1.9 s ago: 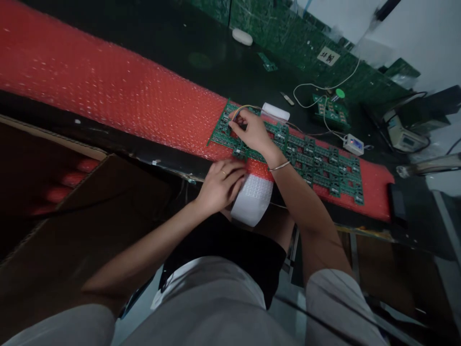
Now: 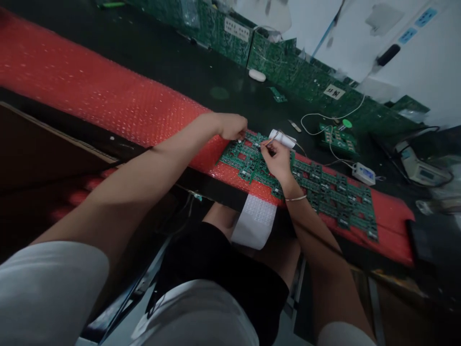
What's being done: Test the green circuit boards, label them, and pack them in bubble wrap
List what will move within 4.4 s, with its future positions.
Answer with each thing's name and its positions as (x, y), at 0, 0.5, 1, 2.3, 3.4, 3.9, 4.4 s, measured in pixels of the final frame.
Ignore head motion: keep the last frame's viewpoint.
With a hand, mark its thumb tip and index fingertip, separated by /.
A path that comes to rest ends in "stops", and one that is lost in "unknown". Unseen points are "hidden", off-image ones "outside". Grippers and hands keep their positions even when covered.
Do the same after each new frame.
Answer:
red bubble wrap sheet: (151, 111) (151, 111) (151, 111) (151, 111) (151, 111) (292, 193) (287, 196)
thin test cable with plug: (299, 146) (299, 147) (305, 152) (297, 136) stops
green circuit board panel: (362, 210) (362, 210) (362, 210) (362, 210) (362, 210) (371, 211) (377, 212)
black smartphone: (420, 245) (420, 245) (420, 245) hidden (430, 238) hidden hidden

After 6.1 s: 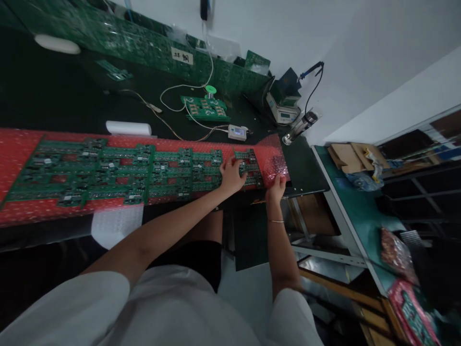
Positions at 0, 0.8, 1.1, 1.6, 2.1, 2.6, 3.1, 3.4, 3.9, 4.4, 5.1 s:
red bubble wrap sheet: hidden (123, 201) (117, 201) (110, 201) (113, 200) (115, 200) (113, 200) (115, 200) (111, 202) (108, 203) (101, 204)
green circuit board panel: (207, 171) (207, 171) (207, 171) (207, 171) (210, 173) (207, 166) (207, 166) (207, 166) (208, 164) (217, 165) (222, 169)
left hand: (244, 173)/(241, 161) (235, 163)/(235, 152) (233, 160)/(236, 153) (230, 176)/(231, 169) (216, 172)/(218, 168) (230, 179)/(234, 178) (236, 178)/(241, 170) (239, 181)/(239, 174) (228, 176)/(231, 167) (213, 168)/(215, 160) (218, 177)/(209, 163)

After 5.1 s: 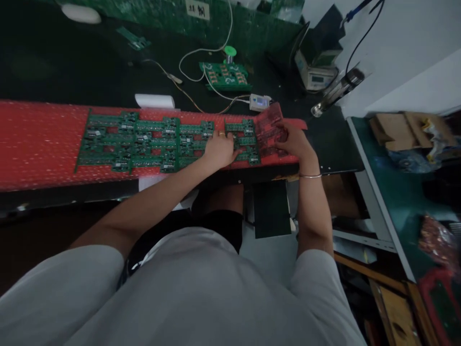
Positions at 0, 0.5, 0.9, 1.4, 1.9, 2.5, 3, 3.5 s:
red bubble wrap sheet: (140, 170) (100, 160) (59, 151) (42, 152) (19, 149) (0, 148) outside outside
green circuit board panel: (156, 144) (156, 144) (156, 144) (156, 144) (156, 144) (156, 144) (157, 144) (141, 149)
green circuit board panel: (194, 142) (194, 142) (194, 142) (202, 147) (204, 148) hidden hidden hidden
green circuit board panel: (243, 141) (228, 145) hidden hidden hidden hidden hidden hidden
left hand: (239, 150)/(230, 136) (224, 145)/(227, 137) (230, 152)/(232, 144) (207, 164)/(203, 136) (202, 139)/(203, 120) (184, 158)/(190, 151) (173, 163)/(168, 135) (121, 148)/(110, 127)

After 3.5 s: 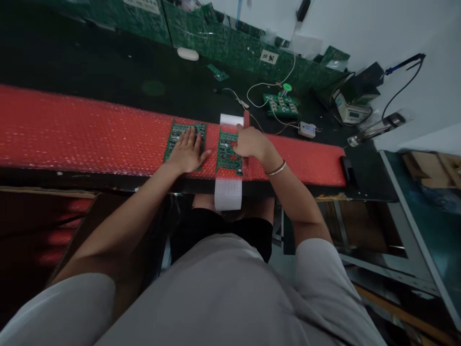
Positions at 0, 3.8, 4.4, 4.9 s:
red bubble wrap sheet: (122, 139) hidden (192, 150) (217, 150)
left hand: (209, 151)/(201, 134) outside unknown

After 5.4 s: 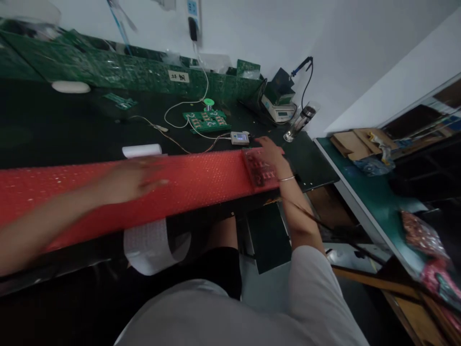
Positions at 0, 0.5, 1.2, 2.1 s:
red bubble wrap sheet: (137, 207) (134, 189) (184, 186) (184, 186)
right hand: (252, 154)/(255, 143) (241, 156)/(240, 150) (217, 190)/(216, 181) (217, 190)/(216, 181)

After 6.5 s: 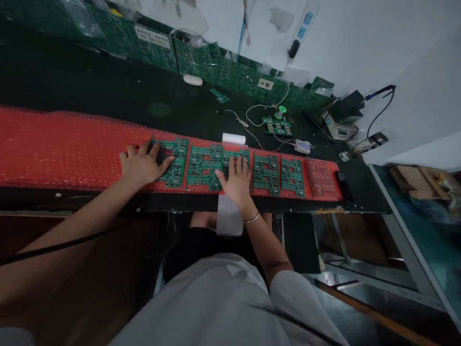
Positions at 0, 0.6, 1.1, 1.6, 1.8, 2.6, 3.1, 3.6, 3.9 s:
thin test cable with plug: (256, 138) (256, 138) (256, 138) (265, 118) (280, 119) (338, 124) (331, 140) (325, 146) (325, 154)
right hand: (216, 171)/(232, 157) (269, 175)/(280, 167) (296, 158)/(294, 158) (273, 124)/(268, 126) (294, 123)/(289, 123) (358, 130)/(357, 127) (320, 140)/(312, 145) (309, 146)/(307, 149) (297, 152)/(297, 155)

